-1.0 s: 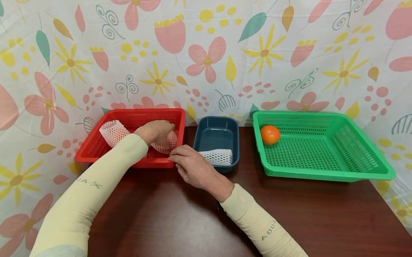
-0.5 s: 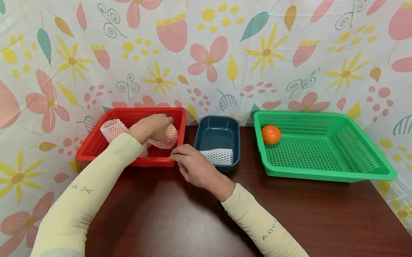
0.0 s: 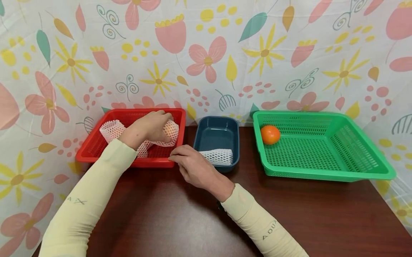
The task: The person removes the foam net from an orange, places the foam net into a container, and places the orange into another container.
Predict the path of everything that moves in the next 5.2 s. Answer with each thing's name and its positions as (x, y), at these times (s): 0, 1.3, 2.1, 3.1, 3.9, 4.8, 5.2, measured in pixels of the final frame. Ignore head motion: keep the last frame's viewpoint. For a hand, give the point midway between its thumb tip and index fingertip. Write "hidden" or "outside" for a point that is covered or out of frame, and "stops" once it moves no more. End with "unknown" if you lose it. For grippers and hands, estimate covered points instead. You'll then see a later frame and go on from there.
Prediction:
orange: (166, 132) (170, 130) (171, 135) (183, 140) (190, 142) (196, 145) (197, 146)
white foam net: (167, 133) (173, 132) (175, 135) (185, 141) (192, 142) (197, 146) (197, 147)
left hand: (179, 131) (183, 129) (185, 132) (195, 138) (204, 142) (210, 144) (211, 146)
right hand: (179, 163) (178, 165) (179, 167) (214, 144) (216, 145) (218, 149) (215, 152)

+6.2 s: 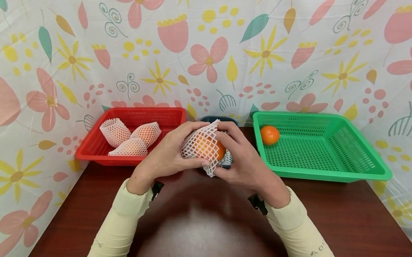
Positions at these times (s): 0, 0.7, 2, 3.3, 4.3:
orange: (209, 148) (215, 148) (238, 133) (252, 123) (262, 120)
white foam net: (202, 146) (201, 145) (207, 132) (220, 147) (222, 153)
left hand: (215, 145) (211, 144) (206, 135) (221, 144) (228, 161)
right hand: (218, 152) (221, 151) (241, 135) (257, 125) (267, 118)

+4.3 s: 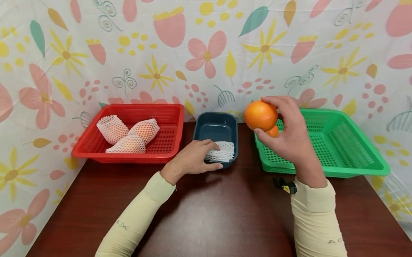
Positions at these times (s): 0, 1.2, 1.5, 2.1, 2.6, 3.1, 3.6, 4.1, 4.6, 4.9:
orange: (261, 116) (278, 110) (284, 111) (288, 119) (291, 127) (289, 128) (286, 132) stops
white foam net: (221, 150) (220, 152) (220, 152) (219, 150) (219, 148) (218, 147) (217, 146) (215, 144) (214, 139) (212, 131)
left hand: (227, 158) (225, 160) (224, 159) (223, 157) (224, 154) (224, 152) (220, 149) (217, 147) (213, 144) (210, 142)
right hand: (266, 115) (286, 105) (291, 106) (298, 115) (300, 119) (298, 125) (295, 131) stops

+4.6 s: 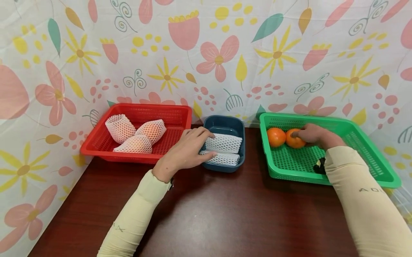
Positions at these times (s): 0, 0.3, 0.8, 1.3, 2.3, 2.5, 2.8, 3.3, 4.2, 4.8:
left hand: (221, 147) (218, 146) (213, 145) (212, 143) (206, 140) (203, 139) (198, 138) (191, 137) (172, 134) (162, 133)
right hand: (301, 137) (302, 135) (304, 127) (298, 123) (265, 126) (257, 129) (244, 134) (227, 139) (202, 145) (188, 153)

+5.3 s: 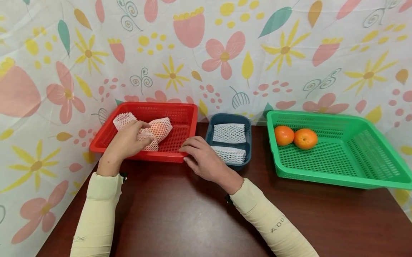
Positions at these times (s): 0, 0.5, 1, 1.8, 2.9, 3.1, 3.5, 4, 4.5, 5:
orange: (141, 141) (142, 141) (142, 141) (143, 141) (144, 137) (145, 136) (149, 135) (162, 136) (168, 137) (178, 142)
white foam net: (146, 141) (147, 142) (147, 142) (148, 142) (148, 138) (150, 137) (153, 135) (167, 137) (173, 138) (182, 142)
left hand: (157, 134) (152, 136) (155, 141) (155, 142) (156, 137) (157, 136) (161, 134) (175, 133) (181, 135) (191, 138)
right hand: (188, 156) (187, 156) (187, 156) (187, 156) (188, 156) (188, 156) (188, 156) (189, 158) (198, 150) (208, 146)

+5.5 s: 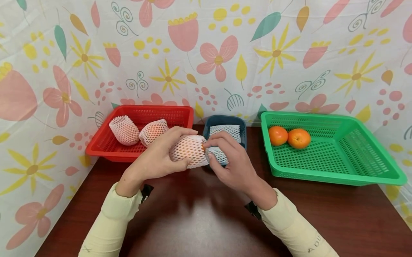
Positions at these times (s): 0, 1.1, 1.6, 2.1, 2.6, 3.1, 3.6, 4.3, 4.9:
orange: (187, 150) (200, 155) (204, 157) (209, 161) (214, 162) (218, 161) (221, 161) (223, 162) (226, 160)
white foam net: (190, 151) (202, 157) (204, 158) (208, 161) (209, 161) (211, 158) (214, 157) (214, 157) (212, 154)
left hand: (200, 148) (212, 153) (216, 155) (220, 160) (221, 161) (218, 158) (216, 157) (212, 155) (209, 151)
right hand: (213, 151) (223, 161) (217, 166) (216, 169) (217, 168) (217, 166) (220, 165) (225, 165) (228, 162)

